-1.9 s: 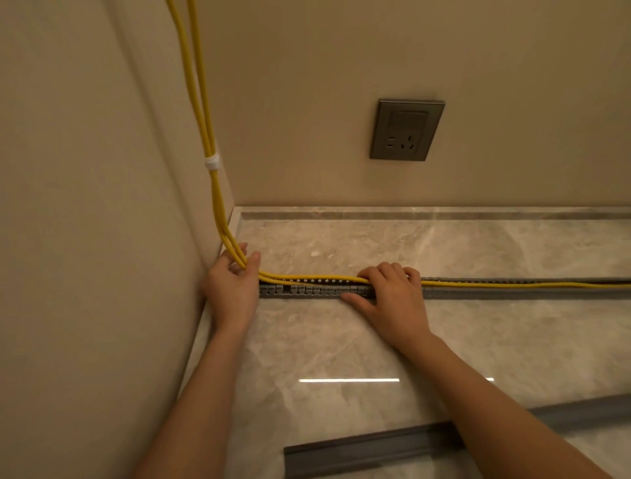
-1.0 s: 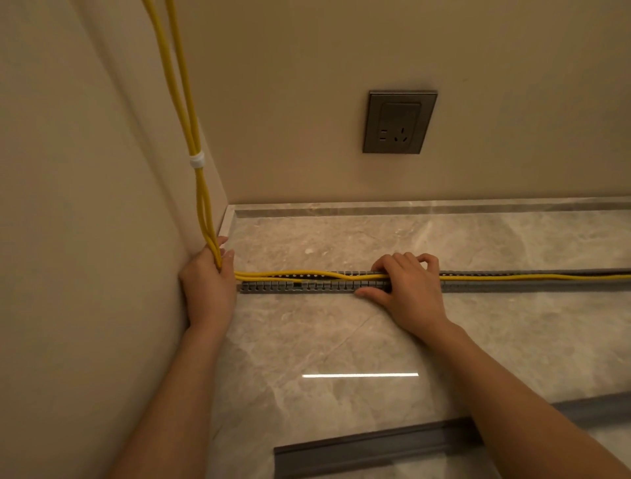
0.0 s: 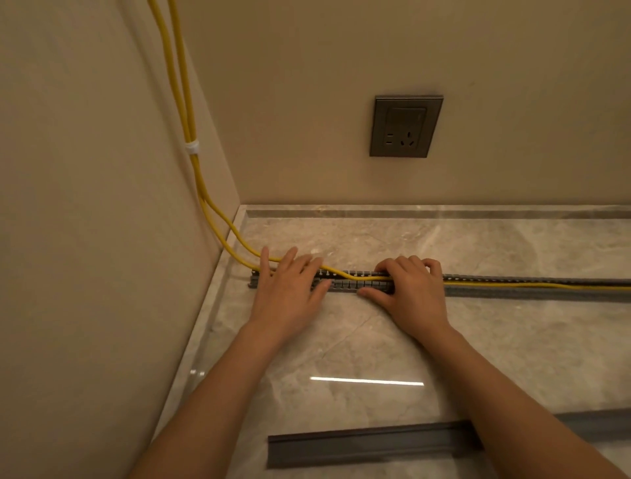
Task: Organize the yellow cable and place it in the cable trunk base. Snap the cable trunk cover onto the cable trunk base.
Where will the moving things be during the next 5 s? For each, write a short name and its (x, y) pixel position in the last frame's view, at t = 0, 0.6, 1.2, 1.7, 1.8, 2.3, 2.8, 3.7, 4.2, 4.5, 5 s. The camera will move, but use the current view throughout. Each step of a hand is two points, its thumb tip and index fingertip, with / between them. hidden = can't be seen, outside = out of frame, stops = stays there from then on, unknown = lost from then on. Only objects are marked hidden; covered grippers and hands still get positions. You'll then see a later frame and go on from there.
yellow cable: (237, 249) (228, 251) (223, 257) (223, 259) (225, 261) (226, 260) (223, 258) (223, 256) (222, 257) (220, 253) (222, 251)
gray slotted cable trunk base: (449, 287) (445, 287) (446, 287) (433, 289) stops
gray cable trunk cover: (449, 438) (449, 438) (449, 438) (449, 438) (449, 438) (456, 424) (459, 372) (447, 325) (441, 314) (433, 273) (408, 250)
left hand: (328, 275)/(322, 253) (269, 282)/(266, 260) (271, 290)/(246, 253) (269, 289)/(252, 257) (269, 289)/(252, 257) (268, 289)/(253, 258) (267, 288)/(252, 258) stops
right hand: (359, 288)/(380, 275) (360, 286)/(378, 272) (360, 285)/(379, 272) (353, 305)/(359, 284) (328, 358)/(335, 329) (322, 453)/(330, 431) (323, 367)/(317, 357) (323, 328)/(332, 309) (312, 317)/(325, 289) (299, 271)/(305, 241) (249, 260)/(255, 228)

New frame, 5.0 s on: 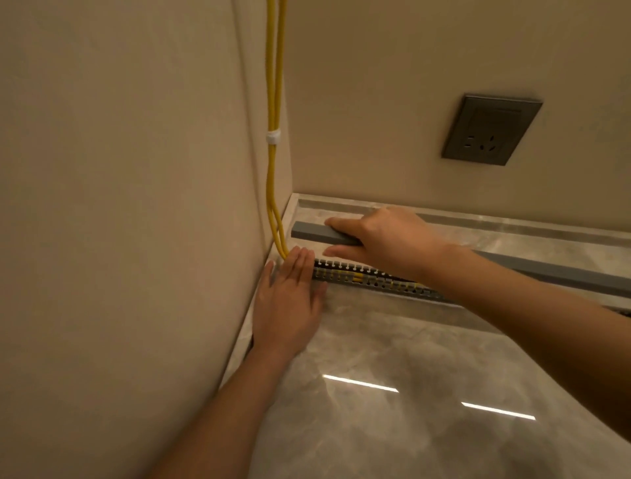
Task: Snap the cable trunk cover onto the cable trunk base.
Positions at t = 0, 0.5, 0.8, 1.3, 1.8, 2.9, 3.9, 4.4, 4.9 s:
gray slotted cable trunk base: (414, 289) (414, 289) (414, 289) (414, 289) (523, 317) (471, 306) (480, 320) (357, 297) (355, 298)
gray cable trunk cover: (488, 261) (470, 271) (470, 276) (474, 285) (476, 286) (478, 297) (457, 295) (499, 304) (331, 270)
left hand: (319, 277)/(309, 248) (321, 280)/(307, 257) (316, 278)/(294, 237) (320, 277)/(302, 235) (301, 249)/(314, 254) (304, 251)/(315, 255) (307, 254)/(313, 252) (298, 259)/(314, 252) (298, 260)/(321, 259)
right hand: (322, 250)/(322, 218) (328, 260)/(327, 237) (336, 265)/(340, 241) (341, 280)/(358, 261) (342, 284)/(357, 265) (327, 279)/(343, 261) (327, 272)/(327, 253) (322, 268)/(317, 252) (325, 280)/(313, 254)

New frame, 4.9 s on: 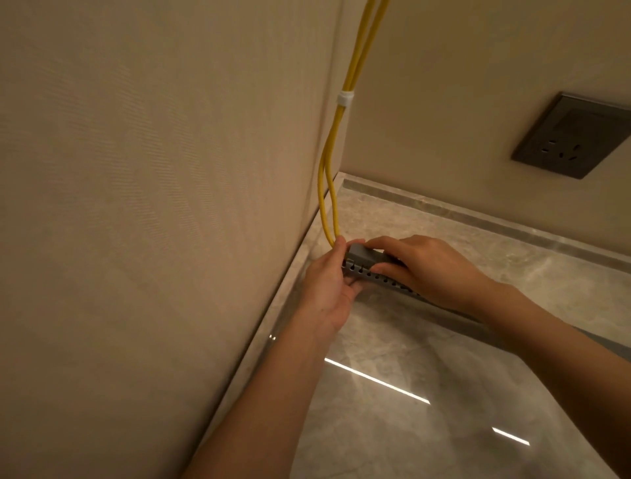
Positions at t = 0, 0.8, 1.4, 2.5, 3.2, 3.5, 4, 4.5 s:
gray slotted cable trunk base: (404, 288) (468, 310) (552, 339) (550, 341) (544, 337) (553, 345) (558, 344) (553, 342)
gray cable trunk cover: (375, 257) (386, 254) (526, 312) (543, 320) (565, 329) (564, 328) (571, 326) (560, 323)
left hand: (341, 240)/(364, 243) (344, 229)/(371, 235) (367, 235)/(370, 238) (368, 242)/(368, 240) (367, 238)/(366, 241) (364, 242)/(361, 246) (364, 242)/(363, 244) (367, 234)/(371, 240)
right hand: (369, 265)/(359, 237) (373, 269)/(367, 241) (377, 272)/(385, 243) (402, 264)/(427, 266) (403, 273)/(443, 279) (397, 276)/(441, 278) (397, 276)/(441, 279) (374, 267)/(370, 238)

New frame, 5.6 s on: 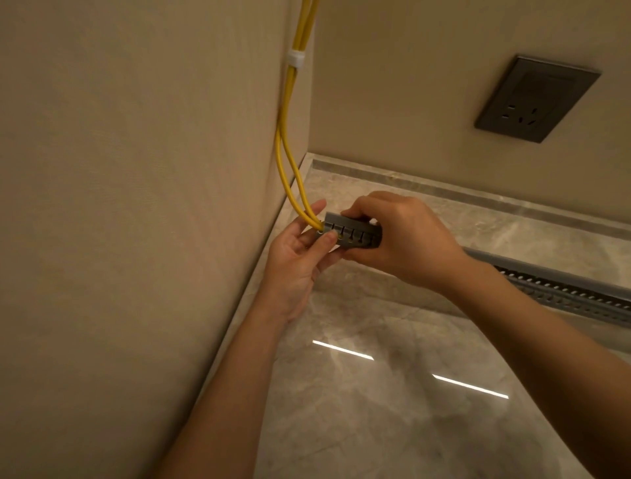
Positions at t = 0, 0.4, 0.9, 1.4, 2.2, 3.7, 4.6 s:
yellow cable: (294, 194) (294, 193) (297, 194) (303, 178) stops
gray slotted cable trunk base: (518, 284) (504, 280) (504, 280) (503, 287) (526, 285) (544, 294) (552, 302)
gray cable trunk cover: (498, 262) (489, 260) (488, 260) (489, 268) (522, 270) (541, 279) (549, 287)
left hand: (335, 234)/(329, 201) (337, 238)/(340, 214) (340, 234)/(342, 218) (331, 255)/(333, 209) (348, 240)/(360, 236) (346, 235)/(349, 230) (358, 263)/(371, 260)
right hand: (339, 249)/(345, 218) (359, 236)/(341, 215) (364, 235)/(344, 220) (366, 248)/(349, 234) (390, 235)/(392, 236) (419, 254)/(413, 247) (432, 277)/(430, 256)

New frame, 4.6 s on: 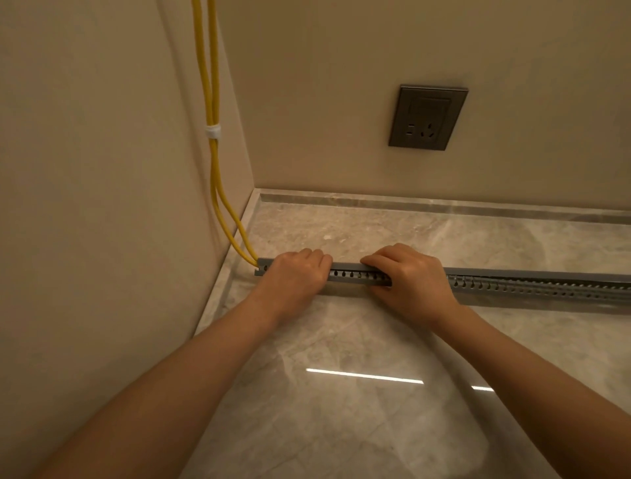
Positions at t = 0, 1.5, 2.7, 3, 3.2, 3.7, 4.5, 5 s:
gray slotted cable trunk base: (473, 285) (510, 278) (490, 275) (521, 276) (514, 276) (517, 277) (538, 276) (561, 279)
gray cable trunk cover: (468, 273) (505, 265) (484, 262) (515, 261) (509, 260) (514, 264) (537, 264) (559, 265)
left hand: (307, 281)/(316, 276) (340, 279)/(346, 266) (371, 279)/(372, 262) (375, 272)/(374, 255) (378, 265)/(378, 250) (402, 266)/(389, 247) (421, 256)/(419, 250) (419, 259)/(417, 252)
right hand: (373, 282)/(367, 263) (419, 276)/(413, 253) (403, 274)/(397, 250) (436, 277)/(435, 252) (434, 275)/(434, 252) (431, 274)/(435, 257) (429, 267)/(431, 250) (461, 273)/(460, 252)

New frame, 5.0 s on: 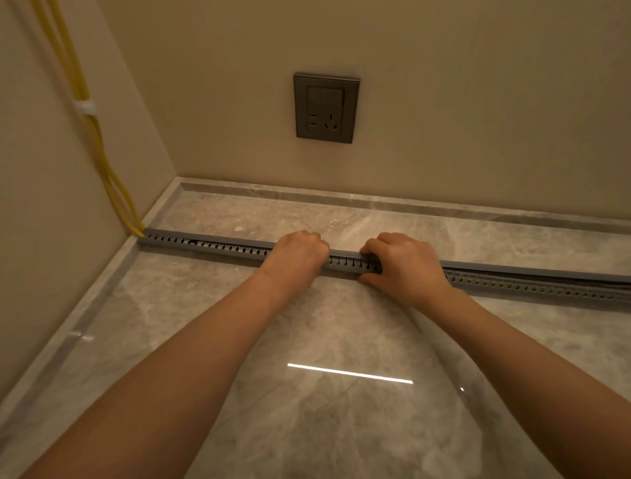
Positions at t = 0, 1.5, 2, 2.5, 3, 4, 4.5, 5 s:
gray slotted cable trunk base: (449, 279) (449, 275) (435, 273) (446, 274) (445, 272) (458, 274) (442, 271) (450, 273)
gray cable trunk cover: (449, 265) (448, 263) (435, 261) (445, 262) (444, 261) (458, 264) (441, 261) (451, 262)
left hand: (318, 254)/(319, 247) (353, 255)/(344, 252) (356, 252)/(349, 249) (354, 254)/(348, 250) (371, 260)/(357, 253) (401, 257)/(395, 254) (396, 257)/(393, 255) (428, 262)/(426, 264)
right hand: (357, 270)/(361, 248) (352, 263)/(362, 248) (394, 271)/(393, 246) (402, 269)/(408, 251) (401, 269)/(407, 252) (424, 274)/(430, 254) (433, 274)/(437, 255) (434, 265)/(441, 258)

